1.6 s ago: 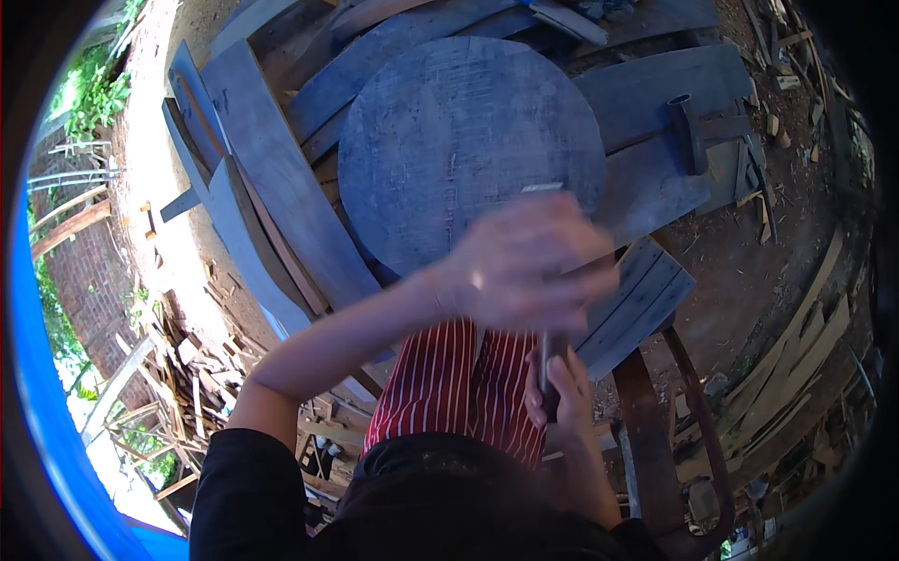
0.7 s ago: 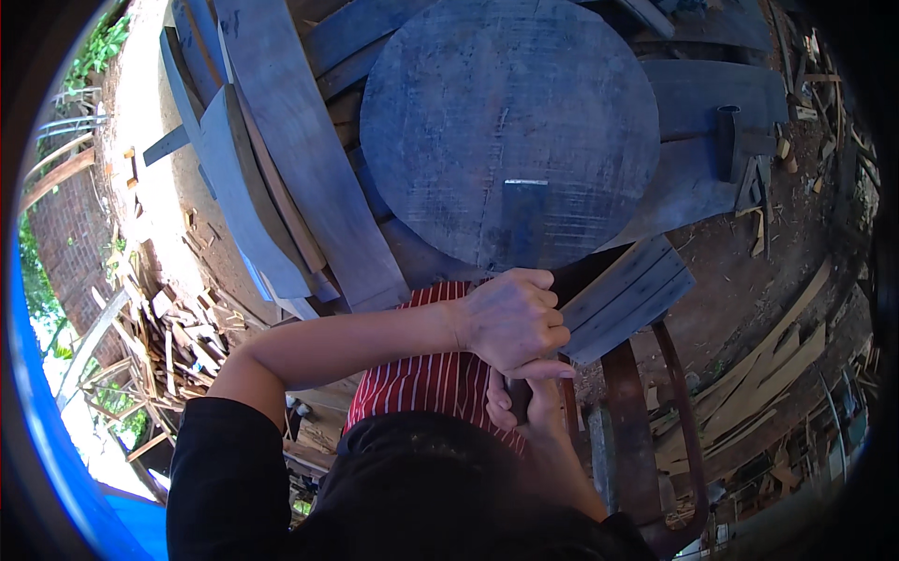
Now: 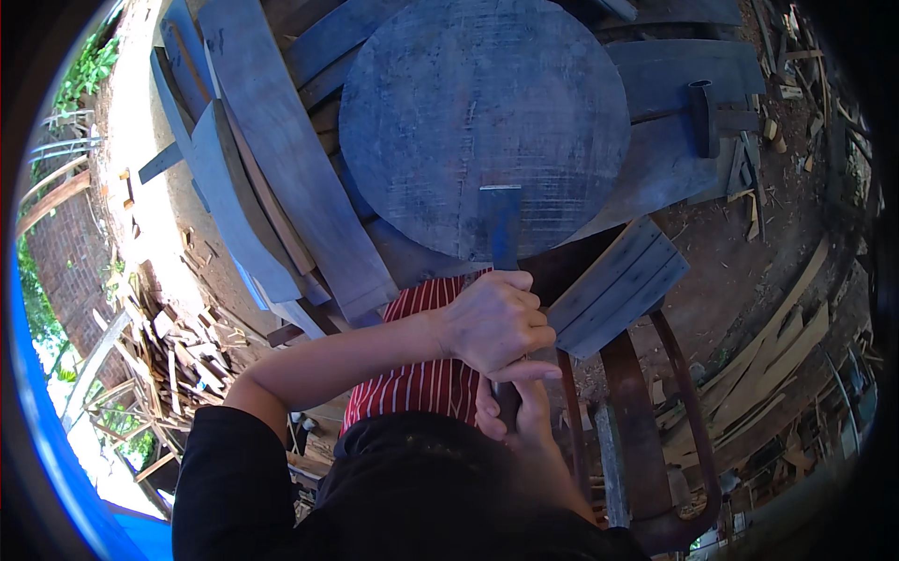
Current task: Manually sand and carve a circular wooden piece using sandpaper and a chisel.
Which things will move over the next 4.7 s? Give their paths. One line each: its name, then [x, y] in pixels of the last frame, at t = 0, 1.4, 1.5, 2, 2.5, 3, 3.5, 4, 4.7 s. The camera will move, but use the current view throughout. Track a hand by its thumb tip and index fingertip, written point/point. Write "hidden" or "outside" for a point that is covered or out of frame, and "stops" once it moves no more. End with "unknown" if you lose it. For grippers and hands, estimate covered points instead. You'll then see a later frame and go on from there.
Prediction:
wide flat chisel with dark handle: [503, 241] [492, 199] [496, 198] [471, 80] [487, 161] [487, 183] [502, 85] [495, 156] [502, 67]
left hand: [552, 373]/[510, 338] [564, 329]/[516, 299] [561, 333]/[514, 301] [556, 213]/[499, 196] [557, 304]/[503, 277] [552, 311]/[508, 280] [586, 210]/[529, 190] [563, 297]/[509, 270] [591, 204]/[532, 187]
right hand: [519, 355]/[485, 371] [528, 322]/[496, 355] [527, 322]/[490, 356] [521, 211]/[471, 244] [521, 293]/[481, 332] [524, 296]/[487, 349] [553, 213]/[498, 243] [526, 291]/[484, 336] [556, 216]/[499, 242]

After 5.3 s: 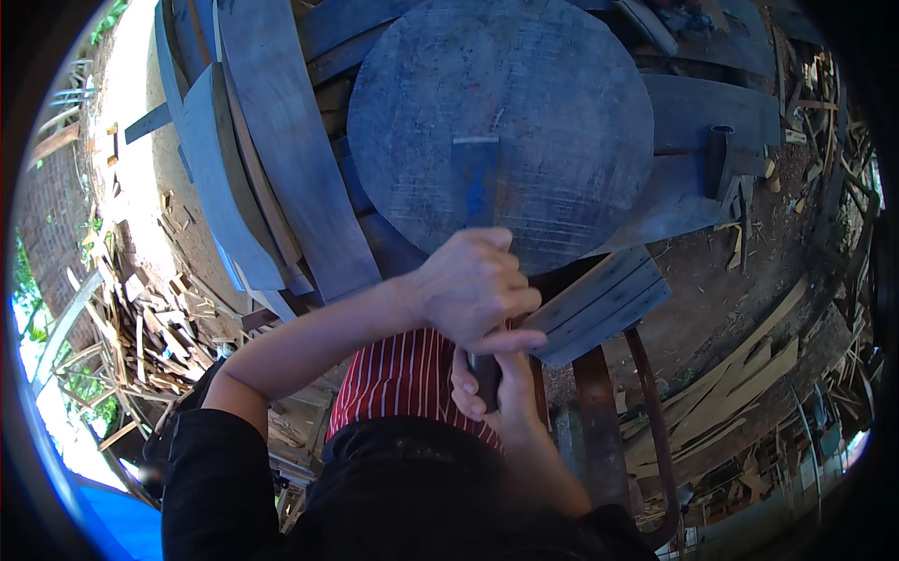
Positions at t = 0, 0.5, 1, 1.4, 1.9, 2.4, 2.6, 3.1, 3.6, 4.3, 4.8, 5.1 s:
wide flat chisel with dark handle: [478, 199] [465, 174] [484, 82] [467, 104] [450, 153] [437, 103] [416, 201] [382, 158] [383, 119] [373, 187] [375, 130] [365, 169]
left hand: [542, 329]/[496, 298] [538, 306]/[499, 280] [560, 222]/[508, 206] [542, 221]/[491, 208] [517, 286]/[465, 267] [508, 226]/[464, 214] [494, 301]/[452, 289] [463, 257]/[424, 249] [464, 235]/[426, 226] [449, 280]/[416, 270] [459, 221]/[422, 216] [450, 251]/[416, 249]
right hand: [511, 316]/[463, 350] [510, 302]/[480, 348] [526, 228]/[486, 262] [512, 235]/[464, 261] [481, 285]/[447, 345] [486, 242]/[442, 271] [472, 309]/[435, 333] [445, 273]/[414, 289] [446, 250]/[416, 269] [431, 295]/[401, 306] [443, 243]/[414, 258] [436, 269]/[406, 286]

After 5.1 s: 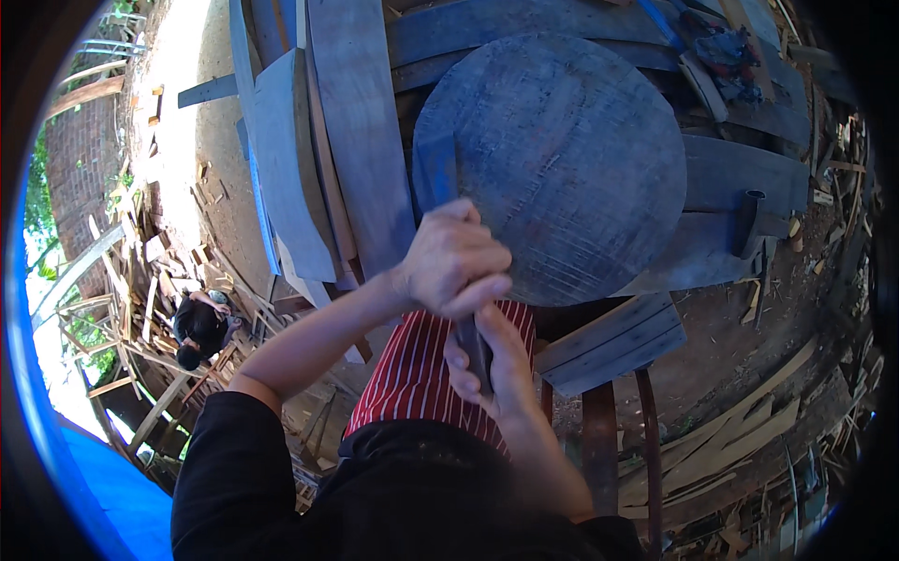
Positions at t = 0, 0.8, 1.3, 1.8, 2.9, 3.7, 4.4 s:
wide flat chisel with dark handle: [442, 182] [476, 187] [497, 166] [520, 164] [538, 146] [514, 93] [491, 98]
left hand: [512, 274]/[477, 266] [543, 281]/[500, 274] [564, 274]/[519, 263] [574, 290]/[535, 266] [598, 255]/[551, 246] [572, 208]/[530, 201] [559, 192]/[513, 194]
right hand: [492, 287]/[460, 298] [519, 301]/[485, 311] [528, 290]/[494, 299] [535, 300]/[505, 301] [554, 275]/[517, 276] [547, 233]/[510, 238] [532, 227]/[494, 233]

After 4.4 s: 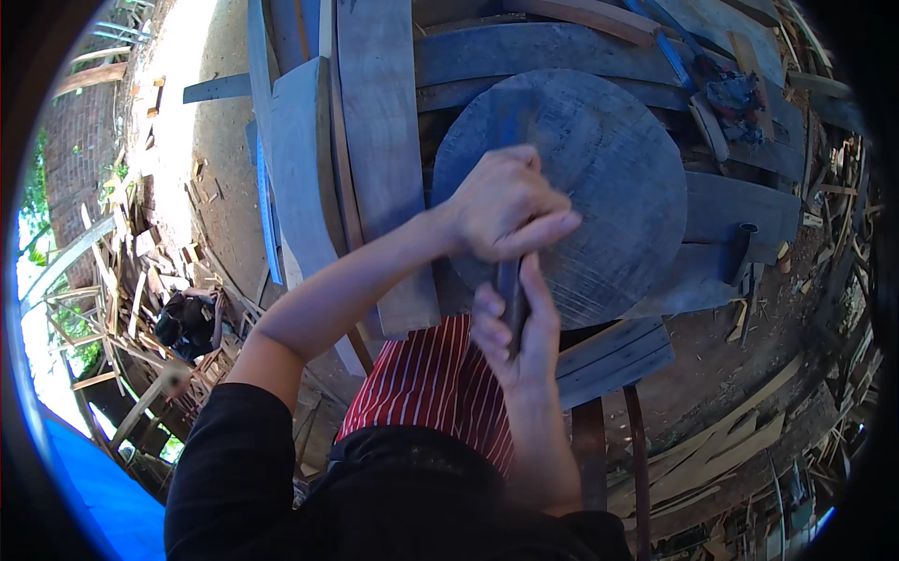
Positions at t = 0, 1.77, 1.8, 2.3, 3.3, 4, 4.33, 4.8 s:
wide flat chisel with dark handle: [513, 129] [570, 207] [572, 207] [604, 170] [628, 143] [604, 158] [574, 181] [565, 174]
left hand: [572, 225]/[527, 223] [602, 326]/[562, 307] [604, 324]/[563, 305] [629, 275]/[594, 259] [658, 247]/[615, 234] [639, 261]/[596, 249] [606, 284]/[562, 275] [596, 266]/[553, 256]
right hand: [543, 255]/[506, 260] [568, 330]/[527, 334] [568, 330]/[528, 334] [597, 291]/[551, 296] [611, 273]/[571, 266] [593, 285]/[552, 281] [565, 308]/[525, 311] [558, 294]/[507, 300]

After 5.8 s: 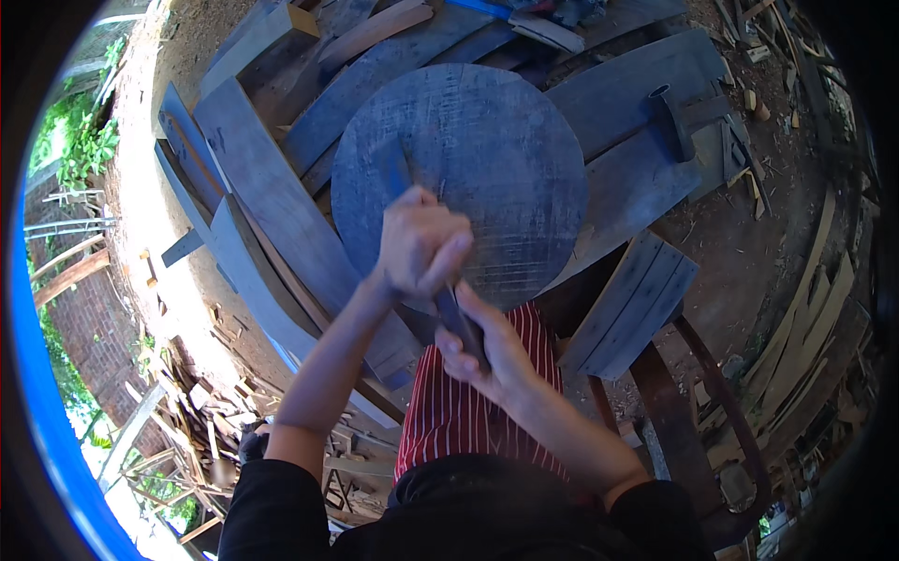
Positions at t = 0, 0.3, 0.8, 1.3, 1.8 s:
wide flat chisel with dark handle: [398, 174] [417, 227] [425, 216] [405, 235] [418, 218]
left hand: [473, 235]/[446, 245] [495, 303]/[464, 305] [502, 292]/[474, 296] [475, 298]/[449, 303] [490, 290]/[463, 290]
right hand: [470, 270]/[437, 302] [483, 333]/[452, 358] [488, 323]/[454, 346] [470, 329]/[443, 360] [481, 321]/[452, 349]

